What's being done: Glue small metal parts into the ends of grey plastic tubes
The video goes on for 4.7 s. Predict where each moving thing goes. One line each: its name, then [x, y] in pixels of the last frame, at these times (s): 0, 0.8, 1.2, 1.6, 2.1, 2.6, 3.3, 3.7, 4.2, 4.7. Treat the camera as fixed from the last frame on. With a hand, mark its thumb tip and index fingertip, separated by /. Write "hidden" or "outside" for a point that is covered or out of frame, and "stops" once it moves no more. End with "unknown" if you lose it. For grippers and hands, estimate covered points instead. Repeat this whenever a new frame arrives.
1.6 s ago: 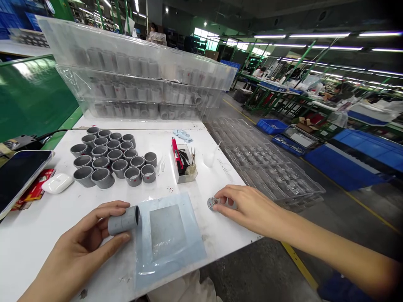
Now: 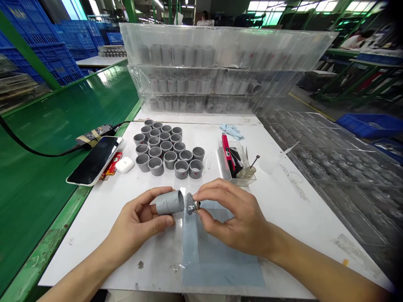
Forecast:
grey plastic tube: [169, 203] [169, 209] [169, 211] [169, 212] [170, 213] [170, 211] [180, 212] [191, 227] [188, 228] [187, 228]
small round metal part: [191, 204] [188, 210] [187, 212] [187, 213] [187, 215] [186, 211] [189, 222] [190, 228] [187, 228] [186, 228]
left hand: [174, 212]/[173, 190] [165, 203]/[173, 199] [166, 203]/[174, 201] [167, 205]/[174, 202] [168, 207]/[175, 203] [170, 209]/[175, 200] [186, 221]/[178, 196] [192, 237]/[196, 207] [187, 237]/[190, 219] [186, 237]/[189, 217]
right hand: [204, 208]/[195, 199] [201, 215]/[192, 206] [199, 216]/[191, 208] [199, 217]/[190, 208] [199, 219]/[190, 209] [199, 213]/[189, 203] [204, 242]/[189, 220] [251, 193]/[242, 190] [265, 162]/[262, 164] unknown

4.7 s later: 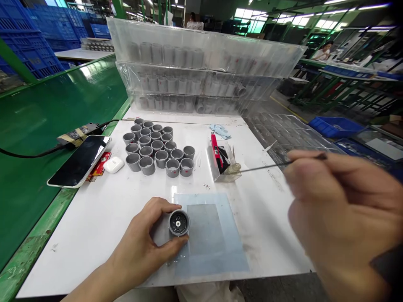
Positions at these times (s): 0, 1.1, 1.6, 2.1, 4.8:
grey plastic tube: [179, 223] [179, 221] [187, 245] [186, 243] hidden
thin dark metal rod tool: hidden [228, 202] [247, 159] [290, 172] [239, 159]
white glue squeeze bottle: [253, 160] [253, 160] [253, 160] [253, 160] [311, 143]
left hand: [178, 232]/[181, 213] [179, 230]/[180, 212] [173, 246]/[195, 227] [175, 246]/[194, 225] unknown

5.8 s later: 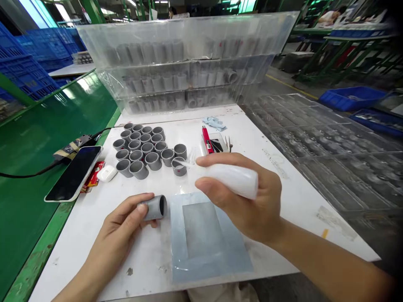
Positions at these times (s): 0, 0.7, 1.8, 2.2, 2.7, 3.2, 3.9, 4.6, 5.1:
grey plastic tube: [154, 208] [158, 217] [160, 217] [160, 216] [160, 217] [160, 217] [158, 215] [160, 220] [160, 220]
white glue squeeze bottle: [230, 180] [215, 194] [202, 193] [207, 188] [204, 186] [205, 185] [214, 184] [204, 186] [203, 188]
left hand: [147, 201]/[151, 196] [147, 206]/[155, 199] [166, 223]/[162, 205] [164, 221]/[162, 203] [163, 220]/[161, 203] [162, 219]/[162, 204] [160, 218]/[158, 201] [165, 227]/[160, 208] [164, 227]/[160, 207]
right hand: [194, 183]/[197, 165] [195, 202]/[187, 205] [184, 198]/[186, 210] [187, 192]/[197, 212] [188, 185]/[188, 205] [189, 183]/[185, 198] [200, 183]/[207, 211] [187, 184]/[197, 207] [185, 187]/[186, 204]

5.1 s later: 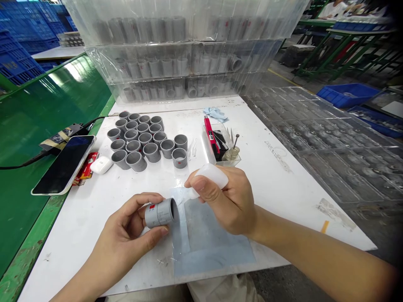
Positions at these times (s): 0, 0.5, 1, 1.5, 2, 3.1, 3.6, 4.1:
left hand: [165, 221]/[161, 200] [165, 223]/[160, 204] [166, 222]/[163, 200] [166, 222]/[163, 203] [165, 224]/[163, 203] [167, 225]/[155, 236] [167, 225]/[155, 232] [166, 226]/[157, 226]
right hand: [192, 178]/[191, 197] [196, 176]/[188, 199] [199, 172]/[220, 199] [192, 176]/[197, 198] [189, 180]/[186, 198] [188, 178]/[185, 199] [190, 171]/[187, 190] [194, 170]/[188, 188]

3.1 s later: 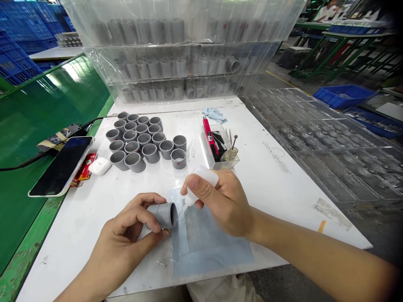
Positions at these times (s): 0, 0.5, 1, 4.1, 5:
small round metal part: hidden hidden hidden [263, 207] [249, 196]
white glue squeeze bottle: [201, 183] [202, 178] [206, 177] [249, 151] [249, 151]
left hand: [166, 226]/[154, 237] [166, 226]/[154, 234] [165, 227]/[156, 227] [165, 227]/[161, 207] [166, 226]/[162, 205]
right hand: [187, 179]/[184, 200] [188, 172]/[186, 191] [193, 171]/[186, 189] [272, 211]/[258, 199] [256, 197]/[251, 192]

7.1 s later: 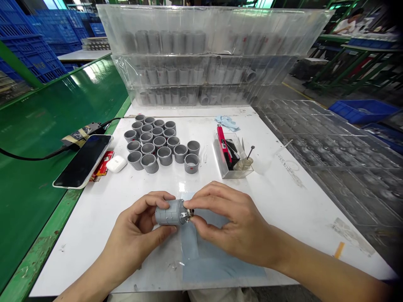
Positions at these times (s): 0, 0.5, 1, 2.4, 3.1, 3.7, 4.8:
grey plastic tube: [168, 213] [176, 211] [194, 225] [199, 227] [197, 222] [197, 222] [204, 240]
small round metal part: [185, 213] [193, 207] [197, 227] [199, 228] [197, 225] [197, 224] hidden
thin dark metal rod tool: [250, 154] [250, 154] [250, 154] [248, 155] [216, 218] [219, 213] [302, 187]
left hand: [173, 225]/[166, 210] [180, 224]/[177, 202] [198, 233]/[193, 192] [202, 236]/[195, 204] [200, 233]/[192, 199] [201, 234]/[194, 200] [202, 250]/[205, 215]
right hand: [197, 216]/[183, 205] [201, 212]/[195, 204] [226, 222]/[216, 223] [256, 152]/[253, 158] [226, 218]/[217, 214] [233, 213]/[224, 206] [294, 199]/[292, 190]

